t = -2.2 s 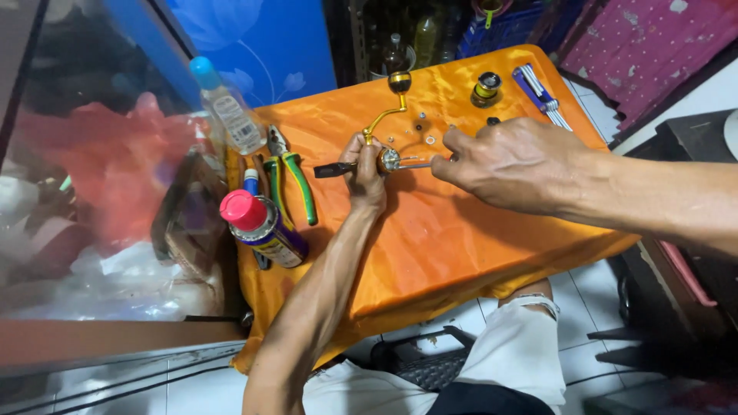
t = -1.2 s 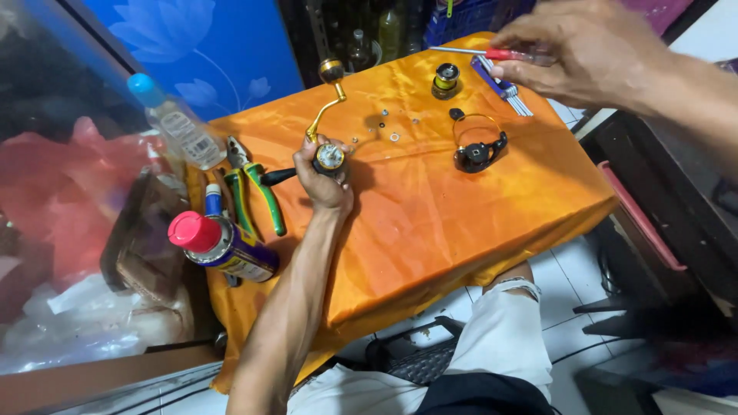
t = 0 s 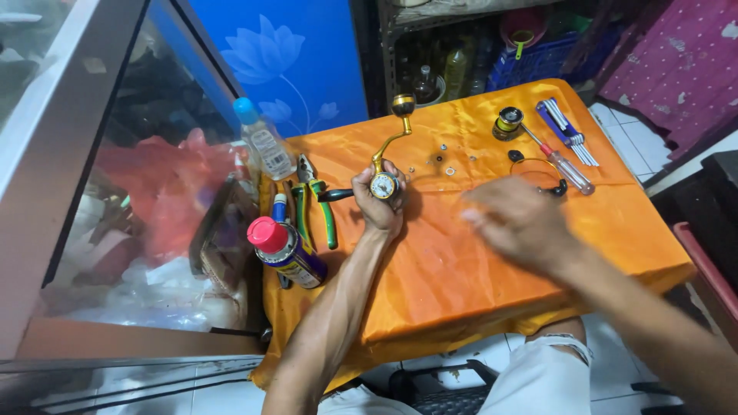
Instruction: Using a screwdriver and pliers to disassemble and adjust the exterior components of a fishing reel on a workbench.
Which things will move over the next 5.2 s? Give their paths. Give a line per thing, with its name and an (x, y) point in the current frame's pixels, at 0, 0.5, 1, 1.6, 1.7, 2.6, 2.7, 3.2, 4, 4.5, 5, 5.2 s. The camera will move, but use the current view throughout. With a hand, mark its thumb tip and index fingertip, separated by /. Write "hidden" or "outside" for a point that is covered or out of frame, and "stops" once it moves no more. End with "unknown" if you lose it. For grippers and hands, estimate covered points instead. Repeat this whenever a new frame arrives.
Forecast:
fishing reel body with gold crank: (384, 186) (372, 171) (387, 171) (387, 188) (385, 186) (379, 186) (377, 185) (382, 190) (375, 187) (369, 187) (371, 186) (359, 185)
small wad of white tissue: hidden (391, 188) (423, 156) (400, 185) (398, 182) (415, 181) (418, 174) (399, 188) (410, 195) (394, 206) hidden hidden
left hand: (365, 167)/(391, 169) (352, 162)/(382, 156) (367, 164)/(380, 159) (377, 172)/(388, 175) (377, 170)/(386, 173) (366, 170)/(377, 171) (364, 170)/(376, 172) (374, 171)/(383, 174) (364, 169)/(377, 172) (354, 169)/(371, 172) (354, 172)/(372, 173) (343, 172)/(359, 172)
right hand: (462, 208)/(462, 191) (386, 196)/(388, 181) (416, 162)/(419, 146) (400, 189)/(395, 176) (400, 188)/(396, 174) (416, 190)/(407, 177) (421, 179)/(415, 169) (408, 197)/(397, 188) (405, 195)/(400, 189) (391, 206)/(390, 200) (392, 206)/(384, 199) (391, 210)/(380, 201)

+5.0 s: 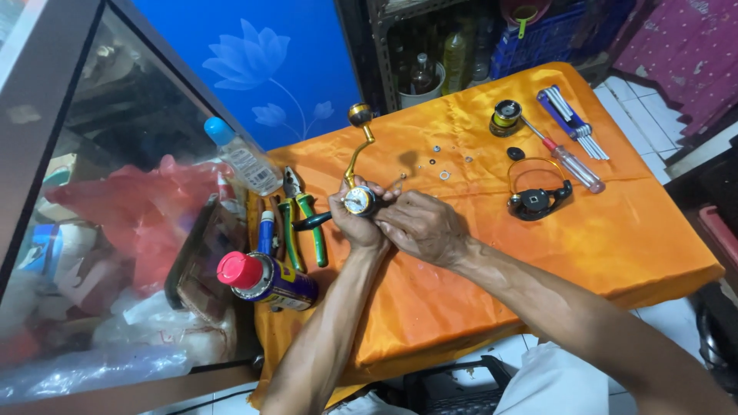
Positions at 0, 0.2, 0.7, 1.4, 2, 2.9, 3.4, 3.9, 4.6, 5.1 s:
fishing reel body with gold crank: (361, 202) (348, 202) (363, 204) (367, 199) (382, 203) (383, 190) (365, 179) (368, 177) (378, 175) (372, 184)
small wad of white tissue: hidden hidden hidden hidden hidden (390, 216) (397, 200) (406, 182) (402, 184) (407, 171)
left hand: (341, 188)/(361, 188) (329, 189)/(347, 187) (342, 188)/(361, 188) (349, 180)/(364, 184) (370, 177)/(385, 186) (365, 183)/(393, 175) (350, 186)/(370, 167) (354, 185)/(364, 172) (372, 186)/(365, 171) (352, 181)/(357, 163)
right hand: (381, 225)/(373, 217) (381, 229)/(369, 220) (383, 223)/(397, 217) (384, 215)/(383, 185) (379, 222)/(381, 187) (392, 205)/(400, 174) (377, 207)/(383, 199) (402, 191)/(400, 176) (400, 187)/(399, 173) (407, 174)/(404, 157)

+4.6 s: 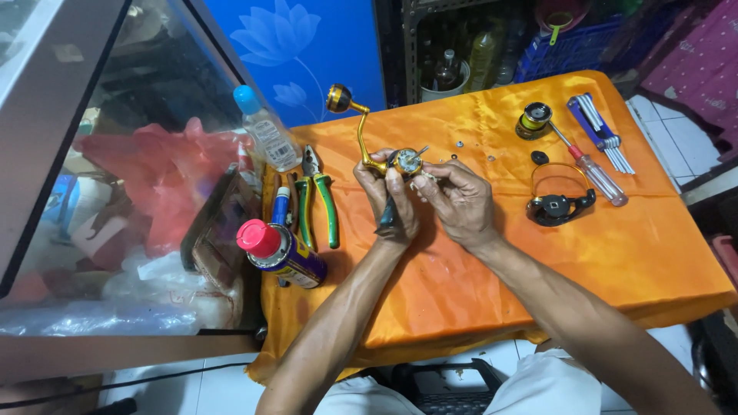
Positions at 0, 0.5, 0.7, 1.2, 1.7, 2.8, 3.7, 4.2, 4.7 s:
fishing reel body with gold crank: (402, 164) (393, 173) (398, 194) (405, 207) (386, 199) (390, 191) (387, 179) (402, 176) (393, 170)
small wad of white tissue: (424, 176) (432, 163) (414, 178) (408, 194) (420, 190) (411, 187) (416, 180) (427, 174) (424, 174)
left hand: (395, 174)/(389, 158) (374, 168)/(380, 150) (370, 173)/(396, 158) (386, 181)/(413, 171) (360, 179)/(386, 164) (362, 169)/(393, 157) (352, 161)/(385, 146) (370, 163)/(397, 158) (359, 159)/(390, 154)
right hand: (422, 179)/(423, 165) (432, 167)/(430, 149) (419, 183)/(415, 165) (423, 206)/(404, 199) (429, 197)/(416, 188) (412, 193)/(406, 180) (414, 186)/(412, 169) (424, 175)/(415, 156) (423, 175)/(412, 162)

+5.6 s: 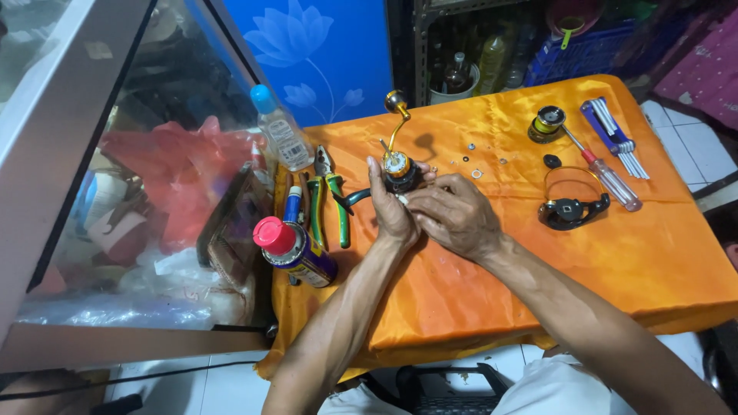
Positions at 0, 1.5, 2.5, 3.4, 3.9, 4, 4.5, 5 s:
fishing reel body with gold crank: (400, 173) (395, 179) (378, 176) (369, 177) (379, 184) (380, 184) (395, 192) (400, 193)
left hand: (369, 159)/(419, 167) (361, 161)/(395, 156) (349, 160)/(391, 149) (339, 165)/(374, 145) (350, 171)/(384, 147) (352, 172)/(386, 149) (367, 171)/(404, 153) (375, 168)/(415, 158)
right hand: (412, 210)/(405, 202) (409, 232)/(431, 145) (438, 184)/(416, 146) (456, 205)/(453, 183) (438, 157)/(437, 148) (435, 155)/(433, 148) (406, 204)/(405, 176) (403, 208)/(407, 175)

